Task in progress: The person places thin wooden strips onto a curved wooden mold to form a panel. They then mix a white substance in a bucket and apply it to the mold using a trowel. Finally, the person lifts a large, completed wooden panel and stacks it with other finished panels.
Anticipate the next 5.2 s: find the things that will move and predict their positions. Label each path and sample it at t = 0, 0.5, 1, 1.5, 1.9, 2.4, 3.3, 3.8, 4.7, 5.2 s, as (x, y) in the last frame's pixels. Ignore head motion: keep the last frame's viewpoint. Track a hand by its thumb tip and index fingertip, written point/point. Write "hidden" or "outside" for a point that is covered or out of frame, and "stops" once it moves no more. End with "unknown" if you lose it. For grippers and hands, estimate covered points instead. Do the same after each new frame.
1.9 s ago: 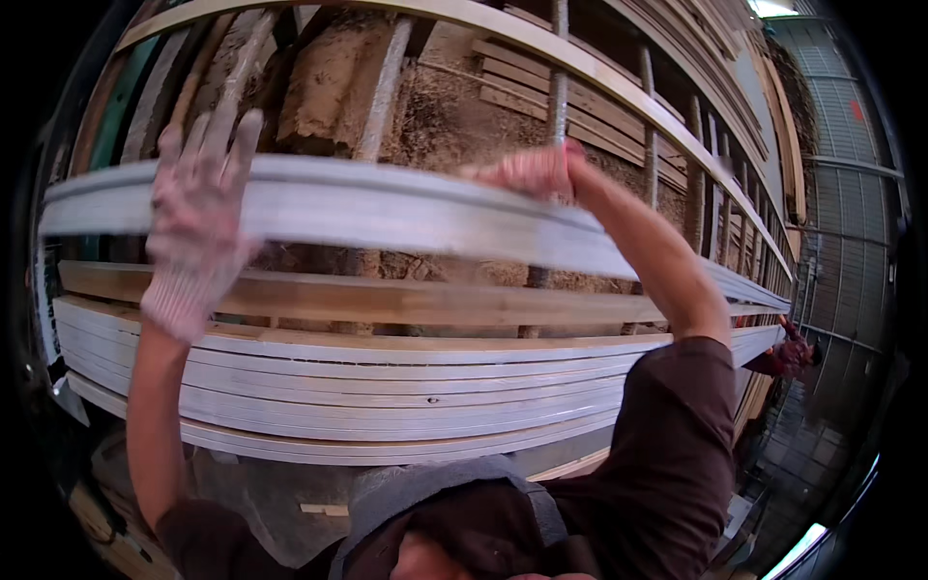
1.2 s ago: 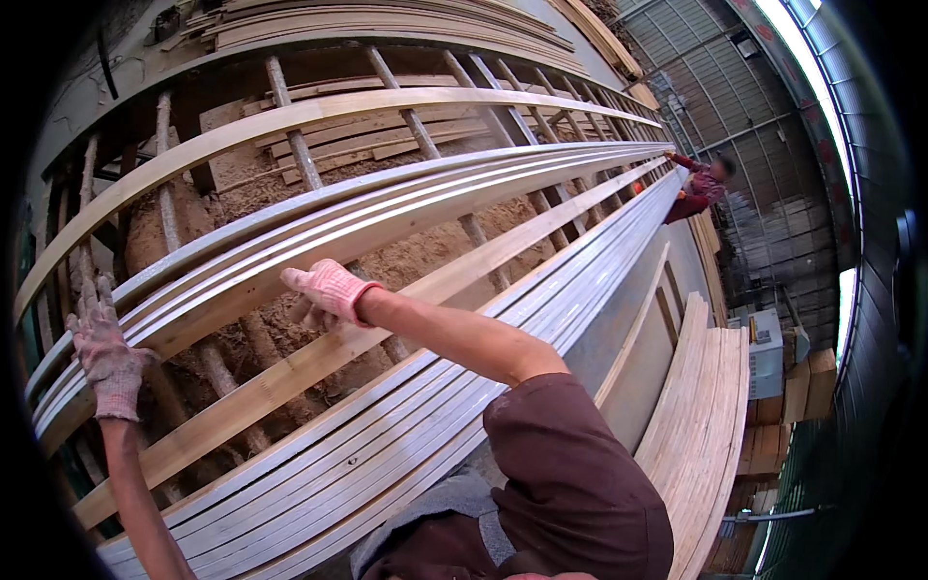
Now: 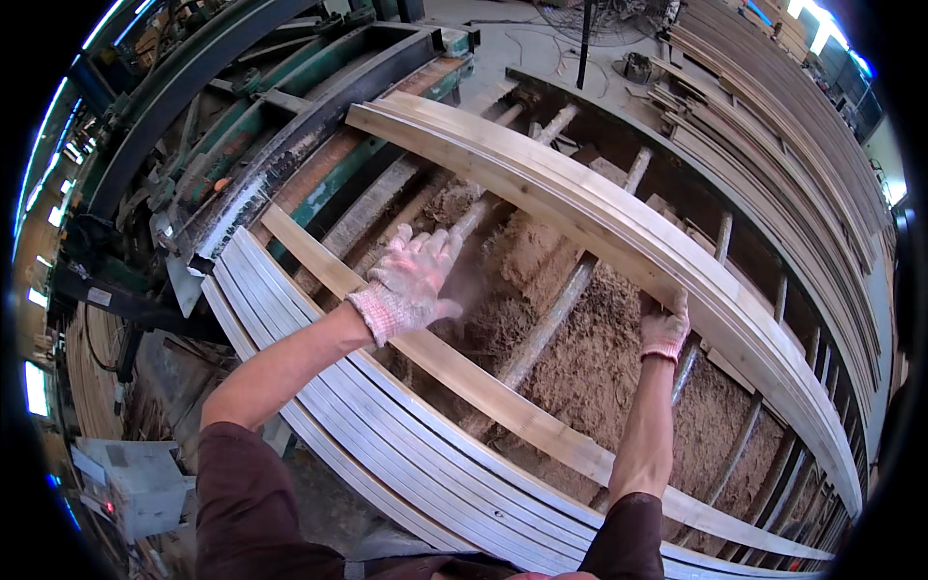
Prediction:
bundle of wooden strips: (580, 210) (583, 232) (558, 312) (559, 318) (554, 352) (547, 281) (739, 314) stops
bundle of wooden strips: (450, 442) (450, 442) (450, 442) (450, 442) (450, 442) (450, 442) (450, 442) (462, 458) (545, 445) (616, 488)
left hand: (454, 311)/(455, 232) (451, 330)/(446, 257) (435, 373)/(427, 342) (446, 382)/(439, 361) (452, 379)/(450, 354) (495, 306)/(496, 305) (323, 382)/(317, 337) (376, 418)/(390, 353) (440, 384)/(483, 304) (452, 380)/(495, 315)
right hand: (684, 290)/(677, 283) (680, 317)/(672, 316) (637, 411)/(631, 415) (611, 408)/(628, 393) (613, 412)/(625, 406) (620, 388)/(631, 391) (607, 388)/(612, 393) (562, 516)/(573, 511) (570, 492)/(589, 501) (596, 470)/(607, 478)

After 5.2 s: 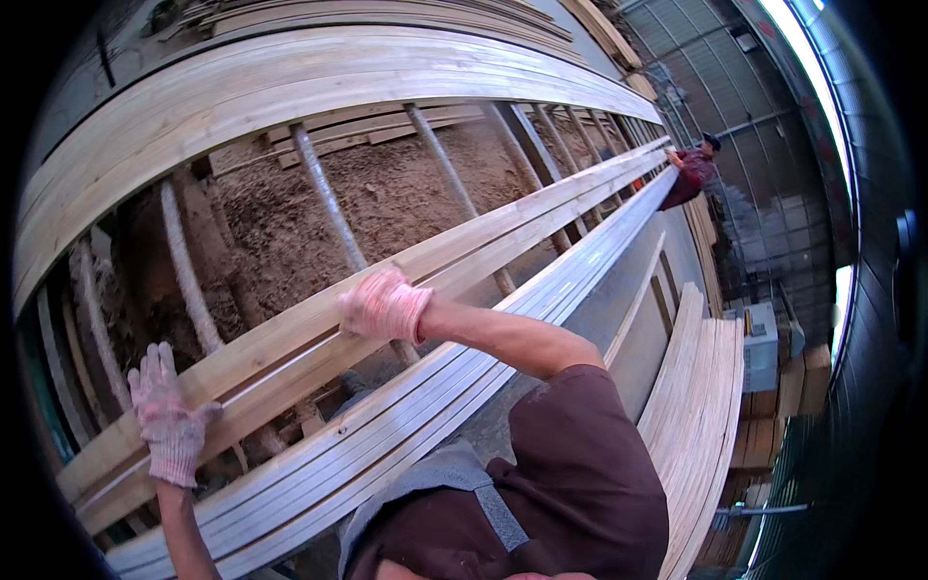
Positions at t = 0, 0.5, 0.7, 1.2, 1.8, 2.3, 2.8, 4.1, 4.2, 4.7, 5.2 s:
bundle of wooden strips: (355, 316) (338, 323) (326, 337) (310, 340) (272, 275) (372, 230) (232, 238) (177, 261) (166, 251) (176, 229) (271, 186)
left hand: (209, 413)/(159, 344) (200, 361)/(200, 352) (212, 362)/(197, 352) (205, 383)/(197, 354) (142, 330)/(146, 298) (124, 220)/(119, 170) (162, 371)/(130, 320) (105, 335)/(119, 328) (101, 312)/(110, 308) (105, 280)/(116, 276) (99, 315)/(109, 305)
right hand: (351, 316)/(367, 309) (369, 374)/(396, 362) (363, 375)/(392, 369) (362, 370)/(381, 361) (325, 279)/(318, 292) (332, 306)/(330, 321) (295, 237)/(288, 253) (298, 218)/(292, 222) (292, 210)/(283, 217) (273, 206)/(266, 217) (278, 227)/(282, 211)

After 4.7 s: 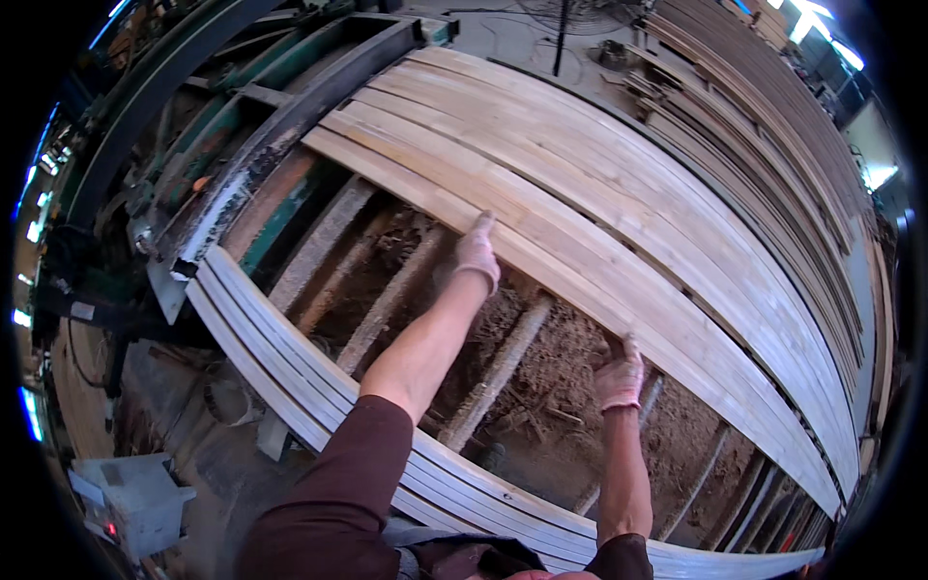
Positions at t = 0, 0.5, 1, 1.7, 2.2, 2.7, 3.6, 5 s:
bundle of wooden strips: (566, 258) (648, 323) (614, 301) (554, 260) (558, 276) (595, 273) stops
bundle of wooden strips: (457, 493) (457, 493) (457, 493) (457, 493) (457, 493) (457, 493) (545, 308) (496, 457)
left hand: (487, 210)/(489, 215) (461, 220)/(469, 222) (433, 252)/(441, 258) (482, 254)/(488, 260) (463, 275)/(468, 293) (397, 445)/(390, 455) (487, 288)/(495, 292) (349, 404)/(392, 408)
right hand: (634, 332)/(621, 332) (644, 365)/(650, 354) (628, 328)/(635, 320) (638, 323)/(649, 314) (626, 284)/(637, 280) (601, 437)/(609, 425) (632, 388)/(623, 367) (511, 563)/(495, 539)

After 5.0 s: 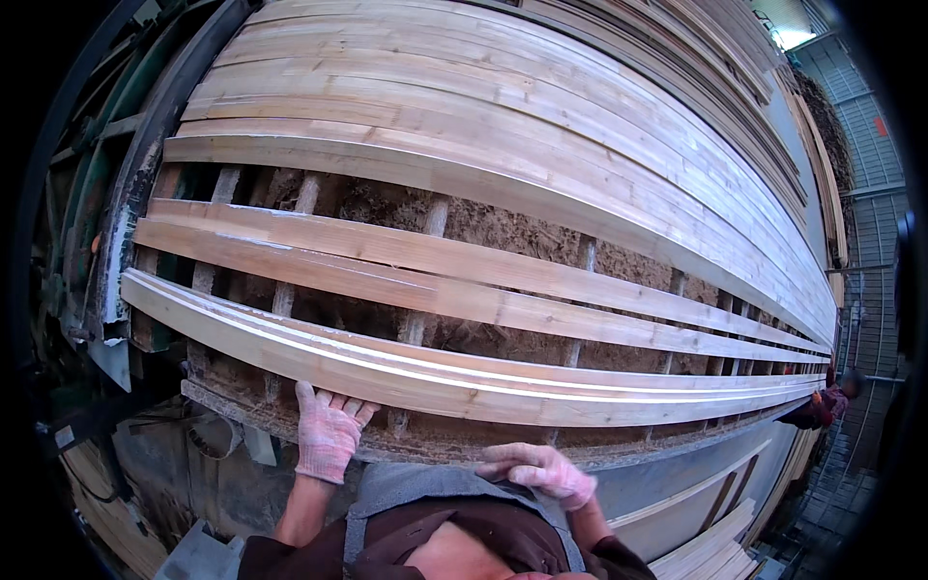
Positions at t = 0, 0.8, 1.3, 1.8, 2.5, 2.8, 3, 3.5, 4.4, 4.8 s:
bundle of wooden strips: (450, 370) (403, 351) (422, 282) (434, 300) (536, 328) (563, 321) (566, 321) (439, 307) (327, 252) (327, 252)
left hand: (294, 378)/(338, 363) (327, 363)/(340, 357) (346, 282)/(357, 279) (344, 309)/(360, 305) (332, 317)/(348, 323) (335, 319)/(348, 324) (324, 316)/(338, 319) (336, 348)/(346, 339) (332, 446)/(367, 424) (432, 523)/(436, 515)
right hand: (514, 473)/(490, 452) (519, 255)/(549, 198) (496, 403)/(481, 397) (545, 355)/(525, 351) (516, 366)/(500, 365) (508, 356)/(490, 353) (495, 353)/(478, 354) (491, 365)/(473, 369) (428, 417)/(422, 405) (390, 491)/(383, 482)

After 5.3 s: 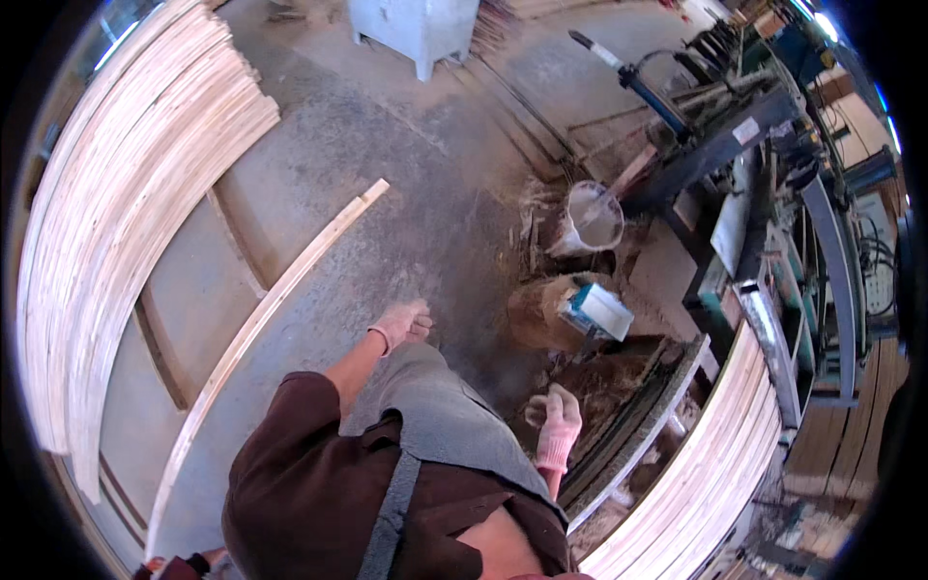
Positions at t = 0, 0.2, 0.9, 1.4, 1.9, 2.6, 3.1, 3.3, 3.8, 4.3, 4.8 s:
glue bucket: (587, 220) (587, 220) (587, 220) (587, 220) (587, 220) (587, 220) (584, 220) (565, 227) (575, 234) (594, 202) (587, 200)
wooden stirring stick: (624, 181) (624, 181) (624, 181) (624, 181) (624, 181) (623, 173) (564, 210) (551, 217) (552, 240) (569, 207) (589, 240)
left hand: (423, 308)/(429, 318) (381, 321)/(392, 331) (387, 357)/(382, 367) (414, 245)/(417, 257) (597, 168)/(576, 161) (618, 175)/(626, 180) (595, 188)/(593, 177) (584, 200)/(579, 195) (587, 200)/(584, 194) (608, 173)/(610, 166) (604, 167)/(601, 152)
right hand: (553, 398)/(550, 390) (505, 372)/(509, 368) (525, 366)/(527, 362) (549, 358)/(542, 362) (504, 377)/(494, 378) (590, 214)/(571, 208) (572, 206)/(559, 208) (549, 211)/(545, 221) (537, 234)/(548, 255) (558, 220)/(568, 217) (579, 256)/(588, 248)

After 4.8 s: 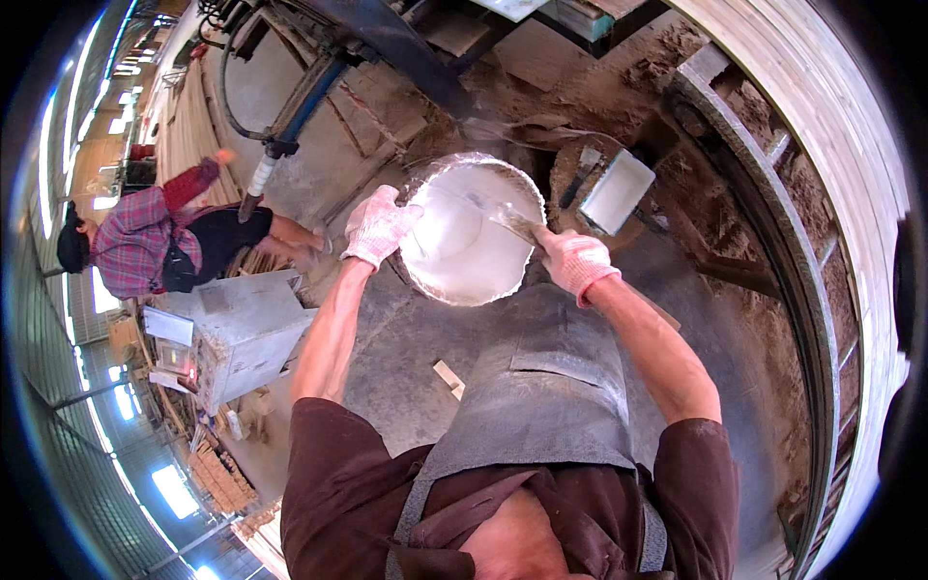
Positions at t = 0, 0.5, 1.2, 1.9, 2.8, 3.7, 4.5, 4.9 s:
glue bucket: (470, 229) (483, 226) (486, 249) (475, 208) (516, 236) (540, 240) (515, 231) (504, 227)
wooden stirring stick: (529, 232) (516, 274) (518, 280) (509, 293) (486, 289) (510, 318) (509, 295) (518, 301)
left hand: (419, 209)/(394, 202) (436, 216)/(409, 203) (445, 236)/(411, 228) (490, 246)/(427, 201) (518, 275)/(460, 217) (543, 294)/(497, 252) stops
right hand: (552, 254)/(539, 230) (542, 306)/(533, 276) (551, 309)/(541, 283) (516, 332)/(530, 303) (494, 330)/(509, 306) (507, 349)/(523, 312) (503, 335)/(518, 312) (530, 336)/(548, 325)

